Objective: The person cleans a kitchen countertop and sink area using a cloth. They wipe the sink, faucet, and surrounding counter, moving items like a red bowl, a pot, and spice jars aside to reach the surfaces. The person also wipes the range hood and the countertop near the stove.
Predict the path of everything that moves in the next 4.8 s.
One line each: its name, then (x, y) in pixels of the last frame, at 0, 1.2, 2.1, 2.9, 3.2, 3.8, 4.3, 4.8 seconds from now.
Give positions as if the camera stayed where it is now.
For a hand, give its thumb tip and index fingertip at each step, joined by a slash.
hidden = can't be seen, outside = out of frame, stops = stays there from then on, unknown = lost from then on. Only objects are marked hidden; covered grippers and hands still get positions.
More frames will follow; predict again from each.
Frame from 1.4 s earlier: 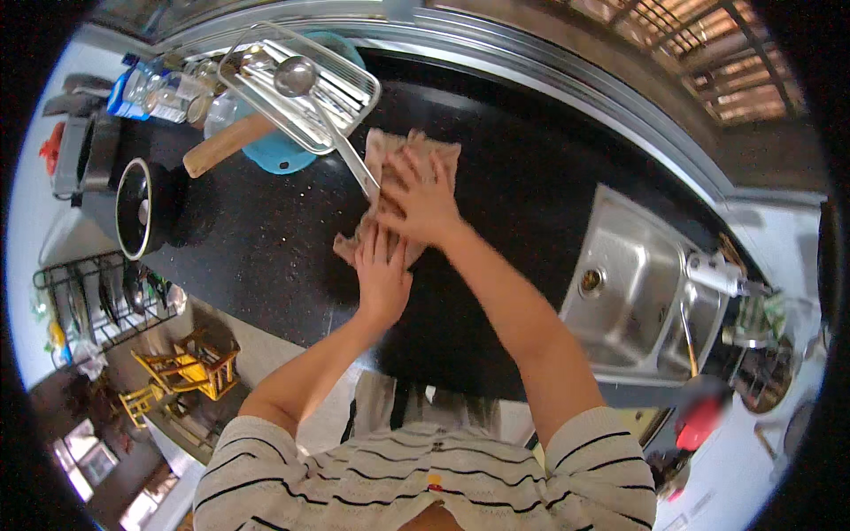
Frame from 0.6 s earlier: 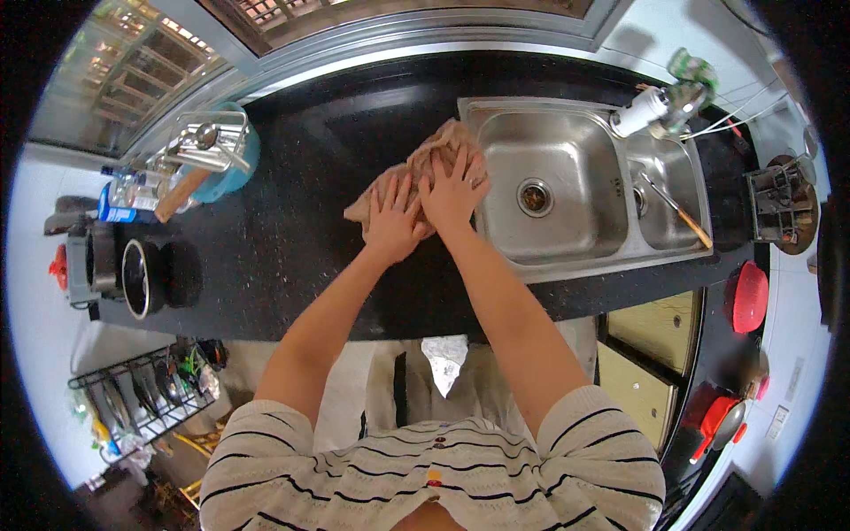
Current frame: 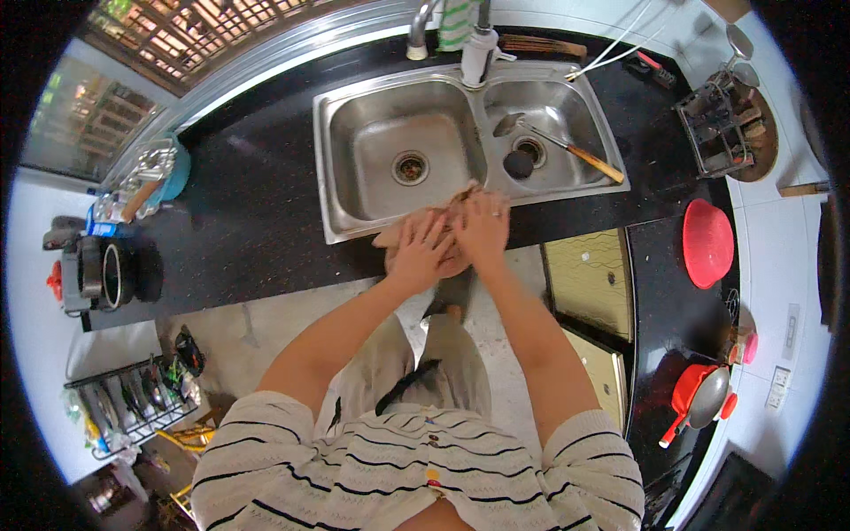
beige cloth: (445, 232) (192, 269) (162, 273) (162, 273) (162, 273) (162, 273) (163, 269) (138, 289)
black inner pot with white rice paddle: (120, 276) (120, 276) (120, 273) (157, 264) (199, 220) (242, 140) (220, 142) (220, 142)
left hand: (448, 262)/(450, 232) (211, 285)/(201, 270) (128, 296)/(127, 297) (167, 297)/(172, 285) (199, 250)/(204, 229) (226, 165)/(231, 151) (189, 281)/(173, 275) (155, 305)/(144, 294)
right hand: (459, 213)/(471, 197) (220, 277)/(209, 255) (139, 256)/(144, 247) (192, 269)/(201, 258) (250, 234)/(260, 225) (303, 152)/(312, 152) (188, 262)/(181, 254) (154, 293)/(144, 281)

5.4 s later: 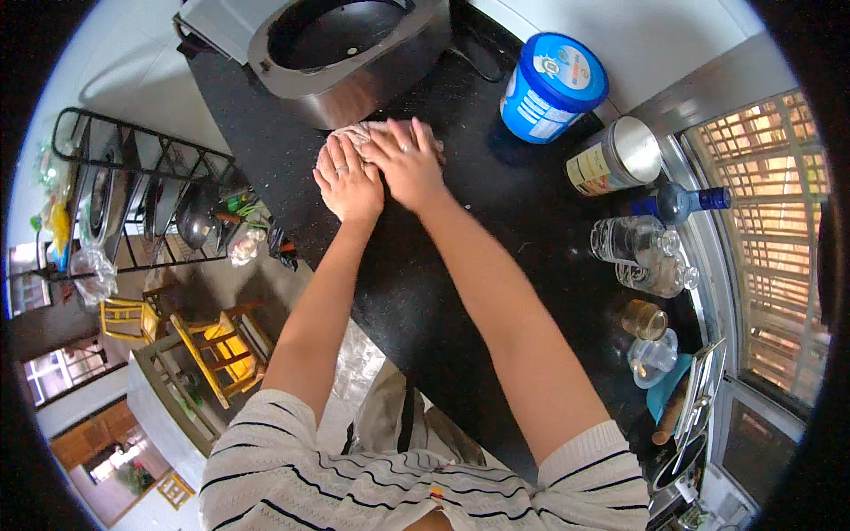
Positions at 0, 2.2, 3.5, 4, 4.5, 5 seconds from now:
beige cloth: (372, 141) (604, 494) (651, 493) (657, 490) (680, 464) (669, 472)
left hand: (369, 161)/(346, 135) (586, 487)/(598, 491) (636, 494)/(649, 488) (644, 490)/(651, 483) (671, 458)/(679, 456) (659, 467)/(666, 466)
right hand: (377, 164)/(368, 146) (576, 490)/(588, 489) (638, 490)/(649, 485) (644, 494)/(653, 487) (668, 468)/(676, 464) (653, 478)/(657, 475)

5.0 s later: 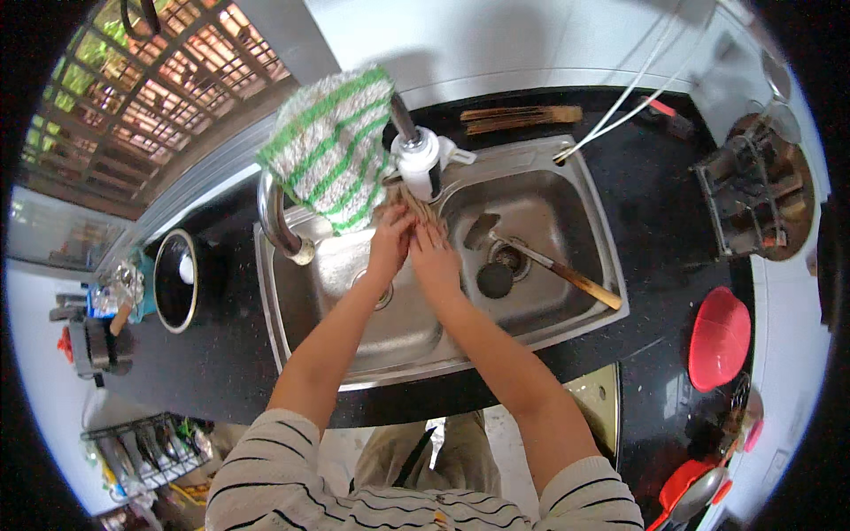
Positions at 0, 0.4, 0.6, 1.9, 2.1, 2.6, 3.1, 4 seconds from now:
beige cloth: (410, 211) (493, 292) (487, 266) (490, 123) (492, 123) (485, 126) (653, 188) (662, 238)
bamboo pot brush: (521, 118) (521, 118) (514, 119) (509, 230) stops
left hand: (408, 230)/(414, 213) (462, 301)/(457, 276) (465, 286)/(458, 267) (480, 150)/(472, 118) (479, 156)/(463, 128) (482, 164)/(465, 142) (608, 214)/(609, 193) (628, 273)/(639, 246)
right hand: (420, 250)/(420, 237) (494, 241)/(482, 220) (532, 132)/(525, 111) (519, 208)/(514, 193) (493, 141)/(495, 119) (480, 139)/(488, 122) (617, 206)/(636, 192) (643, 264)/(655, 248)

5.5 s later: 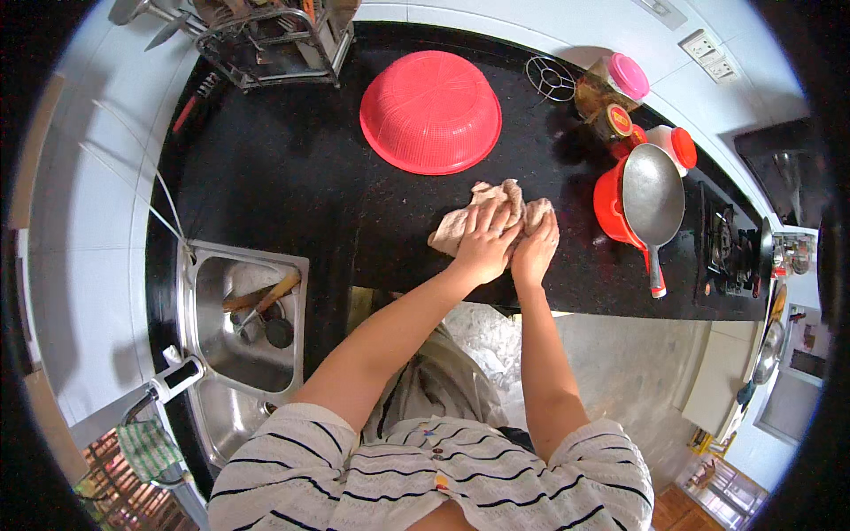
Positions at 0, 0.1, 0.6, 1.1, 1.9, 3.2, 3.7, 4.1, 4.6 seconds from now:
red plastic colander: (430, 113) (430, 113) (434, 112) (333, 186) outside outside outside outside hidden
left hand: (510, 250)/(518, 222) (514, 247)/(523, 221) (385, 119)/(372, 122) (255, 252)/(258, 241) outside outside outside outside outside
right hand: (527, 225)/(546, 208) (540, 218)/(558, 201) (499, 110)/(504, 107) (487, 114)/(441, 128) outside outside outside outside outside

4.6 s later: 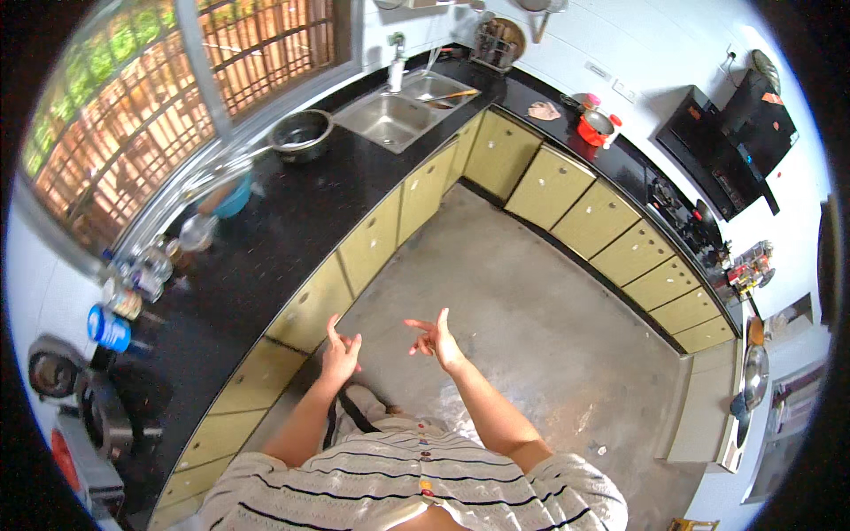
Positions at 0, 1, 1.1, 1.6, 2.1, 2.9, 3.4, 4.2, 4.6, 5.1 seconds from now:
beige cloth: (543, 112) (543, 112) (543, 112) (537, 106) (540, 122) (510, 106) (506, 89) (539, 135) (573, 152) (556, 149)
left hand: (357, 339)/(334, 320) (525, 138)/(529, 125) (532, 126)/(537, 116) (538, 114)/(541, 105) (536, 124)/(540, 124) (507, 109)/(511, 103) (511, 92)/(510, 86) (538, 128)/(542, 127) (569, 140)/(574, 143) (553, 133)/(556, 134)
right hand: (441, 308)/(403, 327) (554, 142)/(563, 133) (552, 131)/(554, 122) (540, 109)/(543, 102) (545, 125)/(548, 119) (513, 109)/(515, 104) (512, 90)/(510, 86) (543, 133)/(547, 128) (572, 144)/(579, 143) (555, 144)/(560, 140)

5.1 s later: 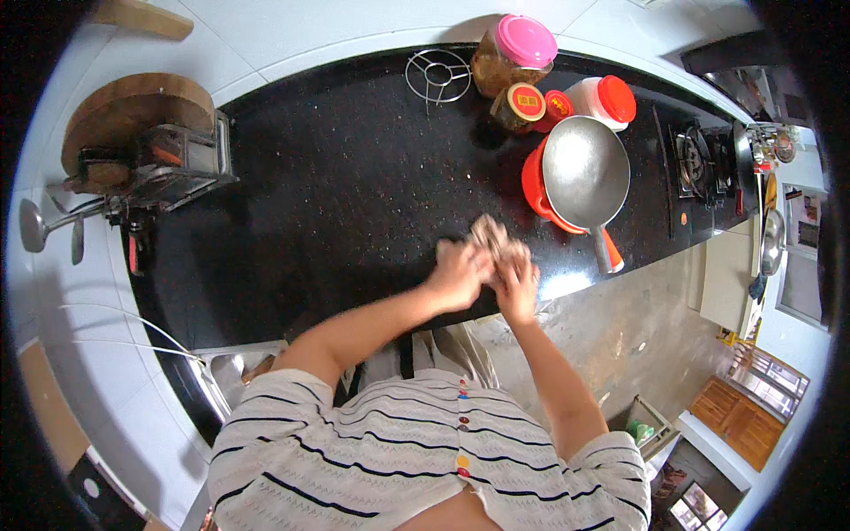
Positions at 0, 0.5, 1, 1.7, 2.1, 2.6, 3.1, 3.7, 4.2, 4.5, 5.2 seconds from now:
beige cloth: (491, 248) (485, 242) (477, 229) (477, 229) (477, 229) (477, 229) (471, 213) (460, 209) (434, 175) (409, 92) (587, 181)
round wire trivet: (438, 74) (439, 74) (392, 134) (322, 165) hidden hidden hidden hidden hidden hidden hidden
red pot with long handle: (539, 186) (539, 186) (539, 184) (494, 164) (320, 146) (290, 154) (315, 137) stops
gray metal ladle pan: (584, 173) (584, 173) (583, 170) (578, 149) (339, 96) (291, 102) (287, 109) stops
left hand: (483, 271)/(488, 260) (429, 89)/(417, 87) (370, 150)/(371, 149) (321, 178)/(329, 177) (308, 167)/(322, 162) (289, 156)/(274, 148) (287, 225)/(287, 219) (438, 228)/(441, 199) (437, 172)/(408, 149) (407, 80)/(396, 65) (603, 190)/(604, 158)
right hand: (495, 276)/(500, 257) (507, 241)/(504, 226) (590, 234)/(616, 221) (556, 245)/(557, 248) (373, 190)/(388, 188) (343, 170)/(363, 149) (464, 186)/(471, 171) (512, 195)/(508, 180) (451, 201)/(454, 163) (415, 105)/(425, 72) (608, 194)/(622, 175)

